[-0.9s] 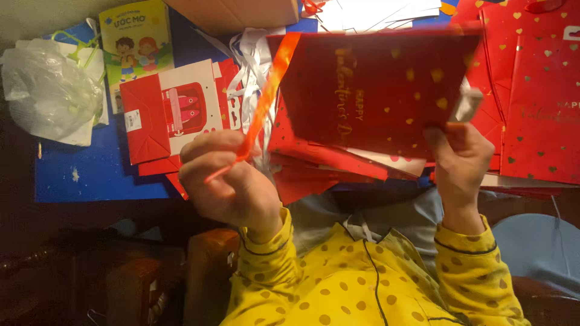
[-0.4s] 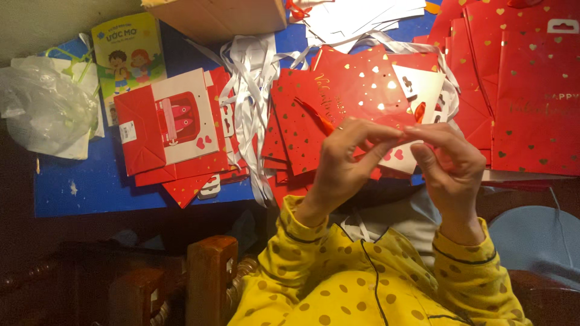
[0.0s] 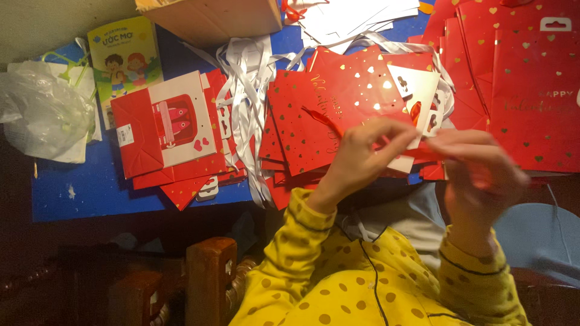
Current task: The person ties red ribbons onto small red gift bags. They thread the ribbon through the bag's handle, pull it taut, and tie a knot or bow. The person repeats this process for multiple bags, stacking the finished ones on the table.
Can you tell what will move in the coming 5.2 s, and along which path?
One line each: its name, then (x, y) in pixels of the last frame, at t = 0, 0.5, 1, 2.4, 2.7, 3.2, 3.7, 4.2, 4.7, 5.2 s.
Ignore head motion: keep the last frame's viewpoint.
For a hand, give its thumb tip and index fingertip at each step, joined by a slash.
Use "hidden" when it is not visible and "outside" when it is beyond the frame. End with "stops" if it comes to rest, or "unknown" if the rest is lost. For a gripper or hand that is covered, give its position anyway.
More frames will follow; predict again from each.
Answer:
red satin ribbon: (332, 128) (443, 161) (402, 168) (384, 149) (366, 120) (360, 118) (358, 115) (359, 114) (344, 114) (348, 108)
left hand: (407, 140)/(410, 132) (400, 118)/(386, 82) (368, 120)/(364, 115) (357, 118)/(359, 118) (333, 106)/(339, 105) (360, 126)/(365, 114) (355, 117)/(363, 114) (349, 110)/(356, 106) (310, 103)/(318, 99) (368, 121)/(358, 121)
right hand: (448, 157)/(451, 153) (480, 122)/(481, 123) (384, 108)/(384, 102) (377, 123)/(378, 117) (381, 121)/(378, 116) (379, 123)/(375, 117) (377, 126)/(376, 117) (380, 124)/(379, 119) (382, 120)/(382, 113) (382, 126)/(378, 121)

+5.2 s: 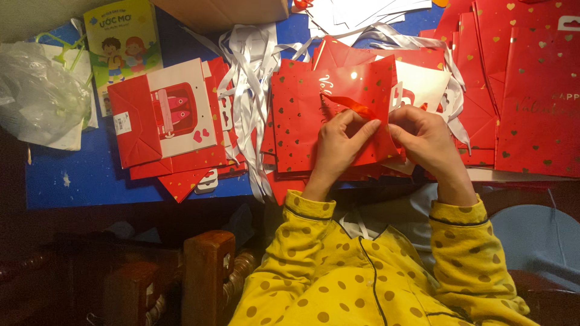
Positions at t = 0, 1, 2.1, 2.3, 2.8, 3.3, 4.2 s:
red satin ribbon: (357, 108) (345, 104) (347, 94) (347, 92) (341, 90) (330, 97) (339, 99)
left hand: (378, 122)/(367, 122) (365, 113)/(362, 118) (370, 117)/(371, 114) (375, 125)/(375, 118) (371, 121)/(370, 117) (354, 114)/(355, 115) (291, 60)/(297, 47)
right hand: (391, 128)/(387, 122) (390, 131)/(388, 127) (392, 127)/(391, 127) (390, 128)/(389, 127) (389, 127)/(388, 128) (386, 126)/(391, 110) (395, 128)/(399, 113)

